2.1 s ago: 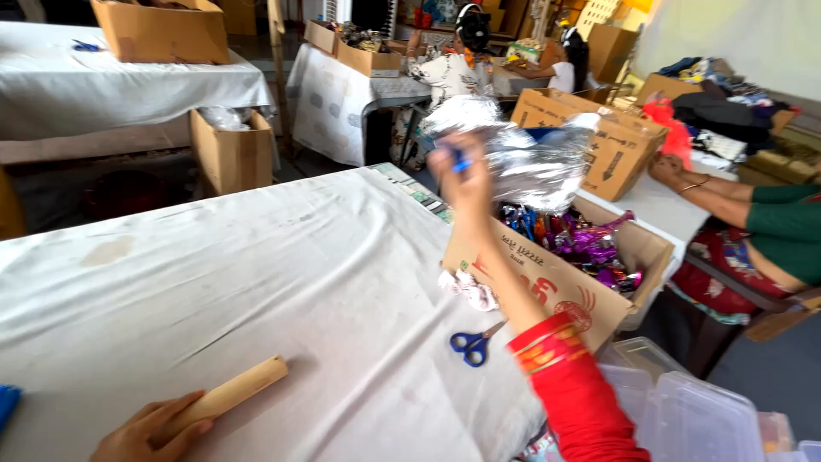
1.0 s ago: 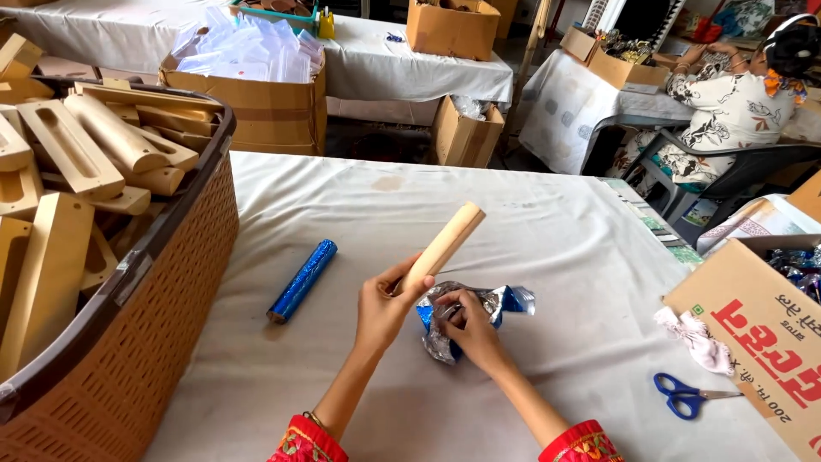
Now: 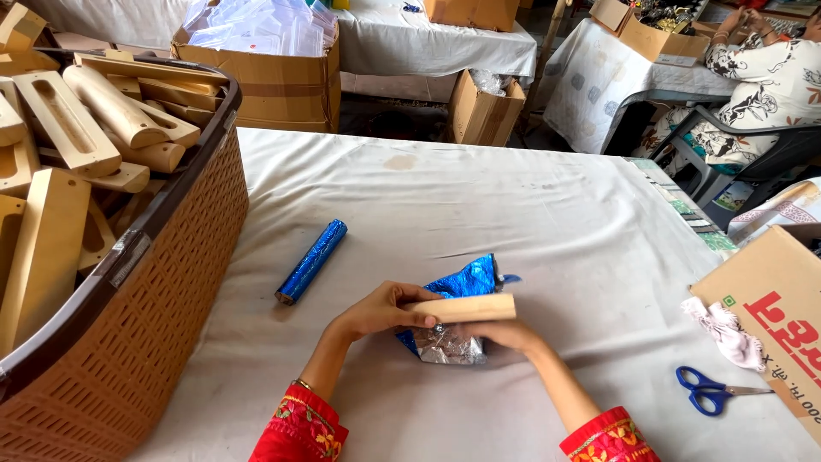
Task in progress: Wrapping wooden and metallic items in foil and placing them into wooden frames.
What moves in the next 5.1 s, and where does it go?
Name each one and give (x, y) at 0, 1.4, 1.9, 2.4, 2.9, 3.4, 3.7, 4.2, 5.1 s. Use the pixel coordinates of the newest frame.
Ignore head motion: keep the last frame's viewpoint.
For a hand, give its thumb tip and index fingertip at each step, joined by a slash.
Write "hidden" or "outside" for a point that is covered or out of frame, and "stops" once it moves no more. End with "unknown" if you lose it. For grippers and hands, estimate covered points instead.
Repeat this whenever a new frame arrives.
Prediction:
blue and silver foil sheet: (455, 298) (470, 314) (475, 312) (471, 318) (462, 316) (462, 316) (471, 314) (465, 307) (455, 306)
left hand: (435, 320)/(441, 303) (449, 339)/(448, 323) (439, 361)/(446, 301) (438, 326)/(441, 316) (442, 324)/(429, 314) (443, 309)/(438, 305) (452, 319)/(448, 307) (443, 337)/(432, 314) (441, 334)/(439, 309)
right hand: (457, 338)/(449, 308) (462, 340)/(453, 312) (465, 332)/(458, 307) (464, 328)/(459, 316) (461, 328)/(463, 317) (466, 316)/(464, 311) (467, 316)/(464, 310) (469, 304)/(465, 295) (461, 333)/(460, 308)

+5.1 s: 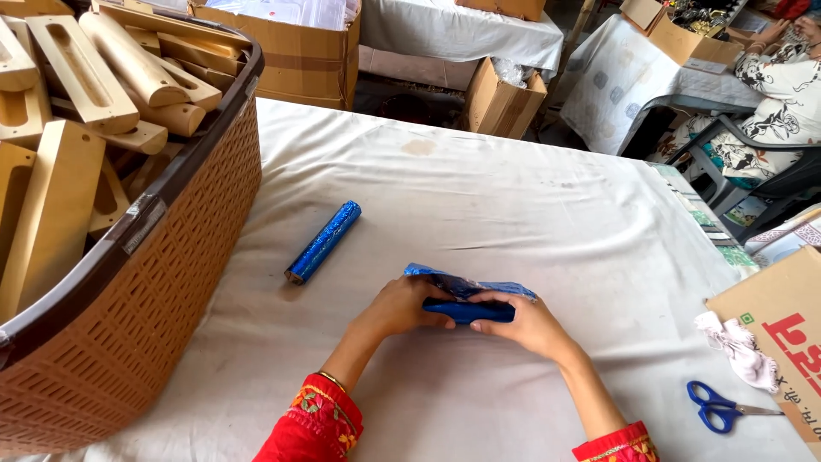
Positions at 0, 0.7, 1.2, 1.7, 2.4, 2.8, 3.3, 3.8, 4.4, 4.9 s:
left hand: (452, 328)/(451, 302) (442, 329)/(436, 300) (441, 316)/(424, 299) (432, 307)/(410, 296) (432, 282)/(400, 265) (488, 352)/(486, 352) (440, 313)/(452, 301) (444, 307)/(452, 294) (448, 310)/(450, 292) (460, 318)/(453, 288)
right hand: (474, 328)/(474, 303) (477, 324)/(476, 297) (476, 327)/(477, 298) (479, 320)/(485, 296) (481, 311)/(487, 297) (480, 309)/(487, 296) (480, 309)/(480, 287) (481, 319)/(490, 293) (485, 316)/(488, 292) (489, 309)/(494, 290)

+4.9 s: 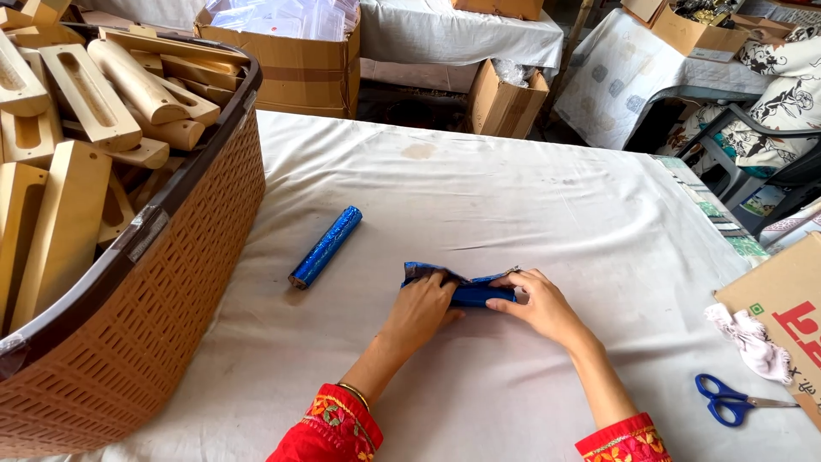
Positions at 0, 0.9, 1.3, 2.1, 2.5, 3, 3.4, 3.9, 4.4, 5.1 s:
blue and silver foil sheet: (468, 291) (468, 291) (469, 292) (468, 293) (466, 290) (466, 291) (462, 289) (465, 287) (463, 292) (401, 246)
left hand: (461, 315)/(453, 285) (446, 302)/(446, 282) (451, 299)/(448, 285) (448, 294)/(447, 280) (439, 289)/(449, 276) (449, 311)/(447, 285) (449, 297)/(445, 277) (451, 297)/(453, 272) (446, 296)/(449, 278) (397, 273)/(387, 267)
right hand: (489, 305)/(494, 287) (490, 303)/(493, 286) (496, 296)/(505, 278) (488, 307)/(488, 284) (488, 300)/(486, 284) (488, 296)/(485, 280) (480, 303)/(479, 276) (481, 298)/(481, 282) (479, 309)/(480, 281) (488, 294)/(492, 256)

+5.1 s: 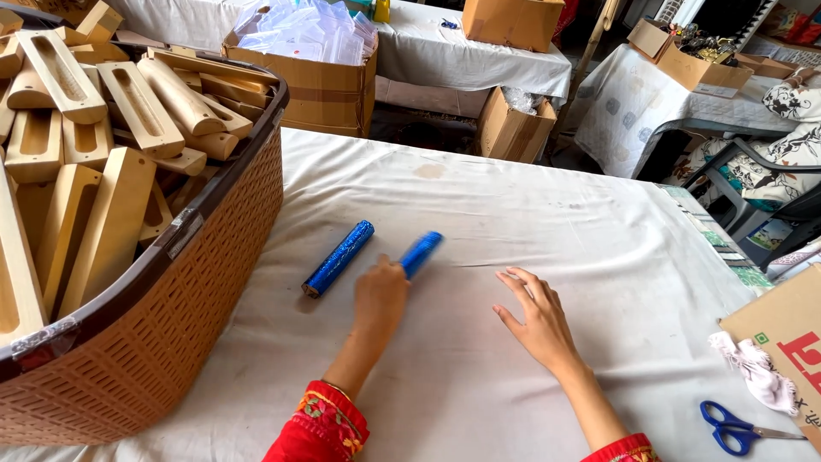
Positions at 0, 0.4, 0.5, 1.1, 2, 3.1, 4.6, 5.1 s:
blue and silver foil sheet: (413, 259) (371, 257) (370, 257) (364, 254) (377, 255) (377, 253) (377, 256) (380, 243)
pale pink cloth rag: (756, 372) (756, 372) (756, 372) (756, 372) (756, 372) (756, 372) (756, 372) (746, 327)
left hand: (408, 285)/(399, 279) (372, 275)/(354, 273) (370, 273)/(350, 264) (357, 267)/(342, 259) (378, 269)/(359, 267) (374, 271)/(353, 265) (372, 273)/(365, 260) (376, 256)/(366, 249)
right hand: (496, 308)/(500, 271) (494, 312)/(493, 280) (494, 313)/(492, 281) (493, 316)/(492, 285) (493, 314)/(491, 288) (501, 314)/(498, 288) (637, 298)/(665, 279) (719, 316)/(730, 310)

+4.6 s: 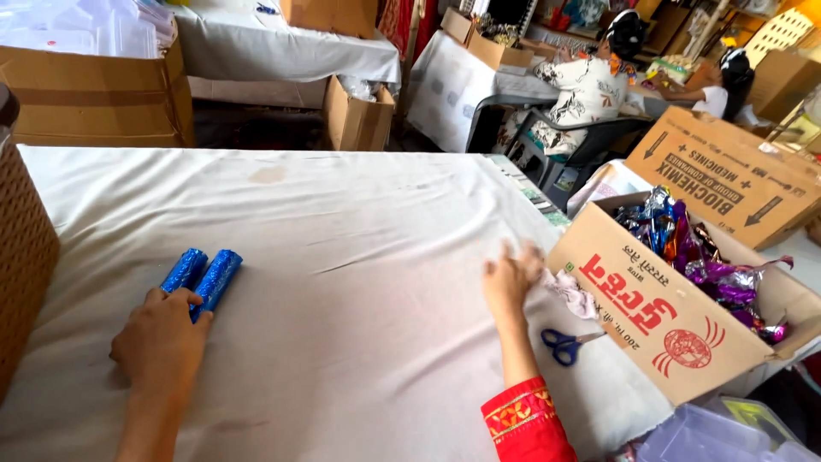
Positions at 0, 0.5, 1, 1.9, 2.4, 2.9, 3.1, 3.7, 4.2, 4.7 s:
blue and silver foil sheet: (209, 290) (210, 275) (201, 269) (166, 316) stops
pale pink cloth rag: (570, 293) (565, 269) (339, 290) (385, 295) (417, 287) (418, 290) (427, 292) (412, 307) (404, 274) (368, 319)
grooved wooden half-cylinder: outside outside outside outside outside outside outside (347, 328) (326, 311) (333, 328)
grooved wooden half-cylinder: outside outside outside outside outside outside outside (241, 341) (313, 296) (305, 306)
left hand: (207, 313)/(194, 299) (206, 292)/(192, 286) (210, 281)/(189, 275) unknown
right hand: (487, 263)/(504, 241) (547, 262)/(554, 255) (361, 291)/(357, 273) (393, 293)/(389, 278) (422, 291)/(416, 278) (424, 287)/(422, 277) (428, 282)/(425, 270) (414, 274)/(407, 264) (421, 276)/(412, 264) (402, 274)/(397, 264)

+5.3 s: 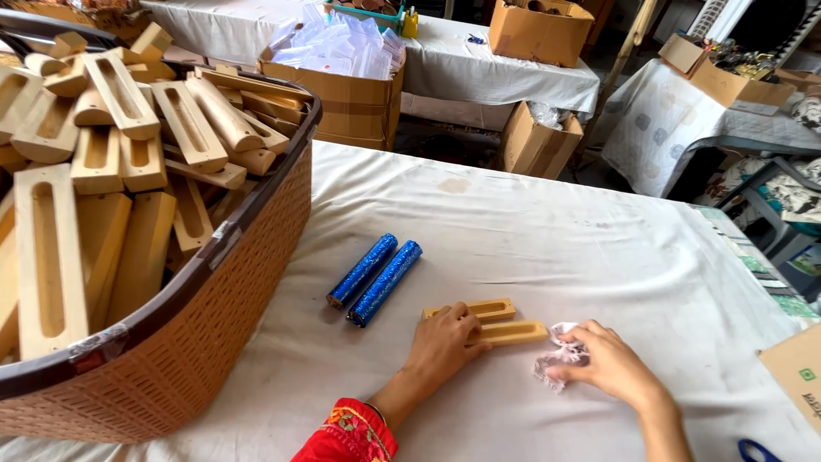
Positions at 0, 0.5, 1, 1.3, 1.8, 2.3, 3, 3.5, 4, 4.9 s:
pale pink cloth rag: (562, 355) (478, 348) (498, 338) (521, 332) (508, 337) (501, 342) (515, 330) (503, 336) (505, 344) (489, 345)
grooved wooden half-cylinder: (500, 334) (525, 338) (484, 343) (503, 341) (491, 345) (528, 340) (497, 346) (489, 344) (490, 345) (531, 333)
left hand: (488, 347)/(477, 331) (486, 364)/(481, 290) (489, 367)/(484, 305) (494, 355)/(486, 304) (488, 358)/(482, 307) stops
right hand: (554, 365)/(559, 337) (493, 351)/(480, 333) (508, 344)/(500, 330) (523, 342)/(518, 331) (506, 347)/(500, 336) (494, 351)/(488, 331) (530, 345)/(515, 332) (510, 346)/(492, 331) (509, 350)/(496, 338) (493, 349)/(480, 319)

